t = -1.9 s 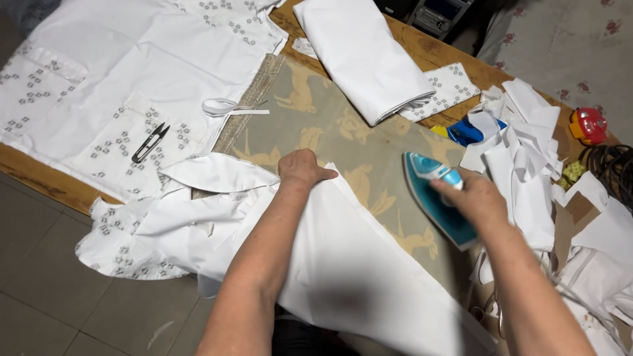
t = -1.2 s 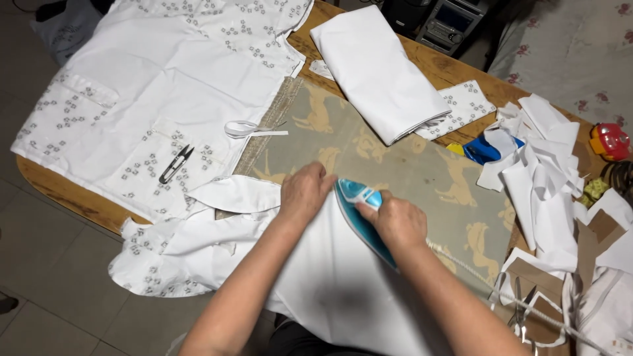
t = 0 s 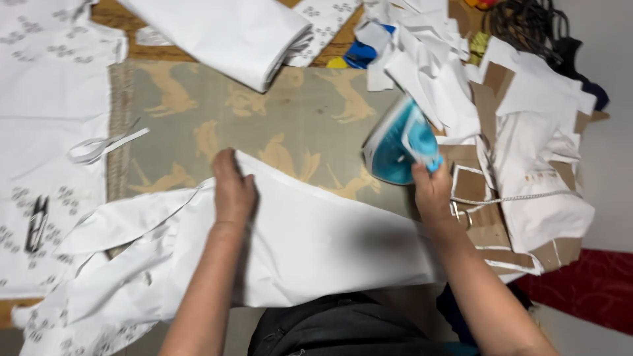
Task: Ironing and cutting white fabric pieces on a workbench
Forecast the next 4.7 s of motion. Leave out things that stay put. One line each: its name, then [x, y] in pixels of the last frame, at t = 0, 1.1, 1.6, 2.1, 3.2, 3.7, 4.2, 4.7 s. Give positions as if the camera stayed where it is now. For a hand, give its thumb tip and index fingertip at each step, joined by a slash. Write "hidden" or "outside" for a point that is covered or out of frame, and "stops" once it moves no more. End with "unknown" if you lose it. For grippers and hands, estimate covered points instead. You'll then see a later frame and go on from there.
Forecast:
teal and white steam iron: [402, 144] [422, 162] stops
white collared garment with patterned yoke: [262, 237] [257, 231] [247, 265] [244, 267] [236, 260] [224, 255] [220, 254] [226, 259]
large metal scissors: [456, 208] [456, 208] [456, 208] [443, 209] outside [317, 258] [315, 264] outside
left hand: [249, 176]/[230, 150] [17, 100]/[56, 65] [168, 269]/[168, 250] [288, 274]/[284, 261] [278, 271]/[282, 266] [279, 259]/[284, 246] [283, 262]/[290, 261] [284, 263]/[279, 286]
right hand: [419, 162]/[426, 160] [517, 224]/[523, 243] [431, 271]/[418, 260] [449, 215]/[467, 210] outside/[343, 352] [316, 262]/[322, 250] [312, 264]/[315, 260] outside/[286, 348]

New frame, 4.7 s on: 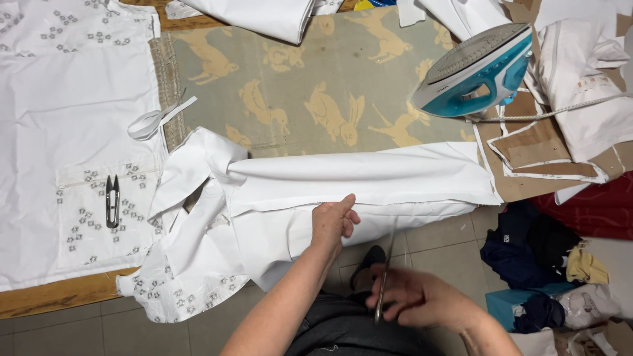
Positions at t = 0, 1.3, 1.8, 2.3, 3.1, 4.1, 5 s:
large metal scissors: [384, 277] [376, 254] [373, 254] [371, 257] [371, 257] [359, 261] [351, 259]
left hand: [353, 195]/[353, 216] [359, 204]/[356, 223] [363, 205]/[358, 226] [363, 206]/[356, 228] [362, 208]/[355, 228] [345, 204]/[341, 221] [343, 207]/[338, 226]
right hand: [397, 326]/[374, 270] [361, 268]/[368, 273] [360, 270]/[366, 272] [359, 274]/[365, 274] [357, 278]/[358, 270] [343, 280]/[348, 278] [334, 274]/[343, 277]

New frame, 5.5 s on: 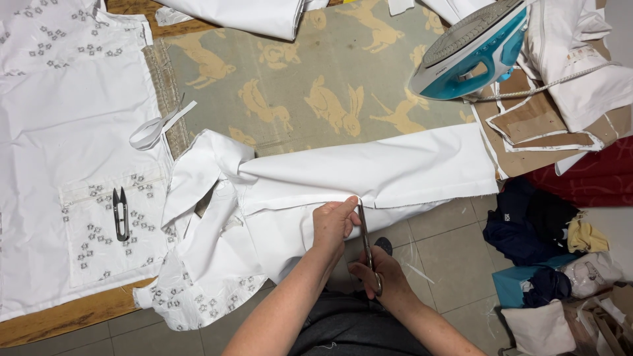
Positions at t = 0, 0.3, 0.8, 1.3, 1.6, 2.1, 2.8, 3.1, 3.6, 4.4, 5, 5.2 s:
white collared garment with patterned yoke: [299, 196] [300, 196] [299, 197] [300, 193] [300, 193] [301, 195] [301, 196] [308, 189] [304, 192] [354, 230] [292, 173] [290, 169]
large metal scissors: [368, 249] [368, 249] [368, 251] [404, 262] [403, 259] [402, 251] [410, 263] [430, 275] [461, 266] [521, 292] [474, 150] [425, 220]
left hand: [356, 197]/[351, 213] [356, 197]/[350, 212] [356, 197]/[350, 211] [374, 197]/[374, 213] [384, 196]/[378, 214] [386, 200]/[380, 220] [372, 160]/[375, 175] [366, 235]/[378, 236] [297, 270]/[292, 264] [316, 310]/[302, 262] [278, 219]/[276, 214] [273, 218]/[281, 235]
right hand: [351, 266]/[361, 268] [353, 267]/[362, 268] [351, 269]/[363, 271] [393, 280]/[392, 279] [393, 277]/[391, 278] [389, 269]/[393, 271] [399, 288]/[400, 275] [406, 291]/[417, 287] [437, 277]/[447, 271] [548, 272]/[479, 226] [450, 168]/[471, 158] [410, 215]/[408, 214]

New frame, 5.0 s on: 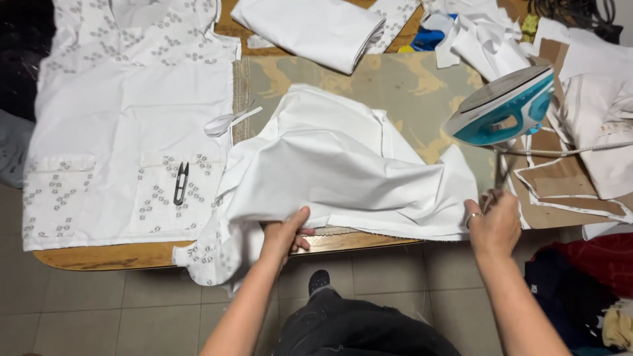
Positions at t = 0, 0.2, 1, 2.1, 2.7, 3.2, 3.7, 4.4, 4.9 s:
white collared garment with patterned yoke: [326, 178] [325, 173] [338, 170] [333, 171] [328, 173] [328, 174] [326, 173] [334, 170] [334, 169]
large metal scissors: [494, 190] [438, 245] [516, 239] [398, 204] [396, 190] [421, 212] [408, 260] [393, 260] [393, 263]
left hand: [307, 211]/[304, 211] [304, 207]/[306, 227] [325, 220]/[327, 211] [347, 210]/[343, 210] [352, 212]/[353, 215] [359, 213]/[367, 215] [356, 214]/[369, 214] [367, 218]/[369, 216] [365, 219]/[368, 218]
right hand: [469, 202]/[491, 197] [426, 239]/[423, 237] [479, 233]/[502, 238] [393, 219]/[401, 201] [389, 216]/[394, 198] [398, 240]/[402, 219] [406, 282]/[400, 274] [385, 278]/[382, 273] [382, 279]/[384, 277]

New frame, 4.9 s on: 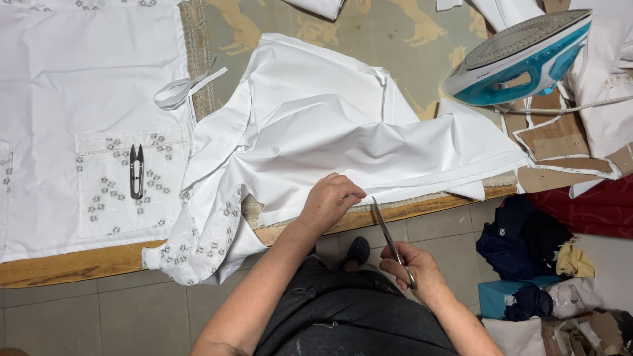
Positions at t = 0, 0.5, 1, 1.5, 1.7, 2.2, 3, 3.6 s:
white collared garment with patterned yoke: [321, 143] [322, 145] [321, 146] [322, 147] [323, 147] [321, 147] [323, 147] [331, 156]
large metal scissors: [392, 244] [393, 245] [400, 247] [408, 243] [408, 244] [394, 255] [380, 250] [564, 200]
left hand: [360, 198]/[363, 197] [360, 199]/[363, 198] [360, 200]/[362, 201] [360, 201]/[362, 202] [360, 201]/[362, 202] [354, 204]/[363, 200] [342, 199]/[364, 197] [338, 236]/[346, 230]
right hand: [381, 262]/[382, 258] [384, 266]/[381, 261] [391, 264]/[392, 263] [400, 265]/[399, 264] [398, 262]/[401, 261] [390, 280]/[388, 275] [370, 270]/[372, 266] [531, 215]/[569, 203]

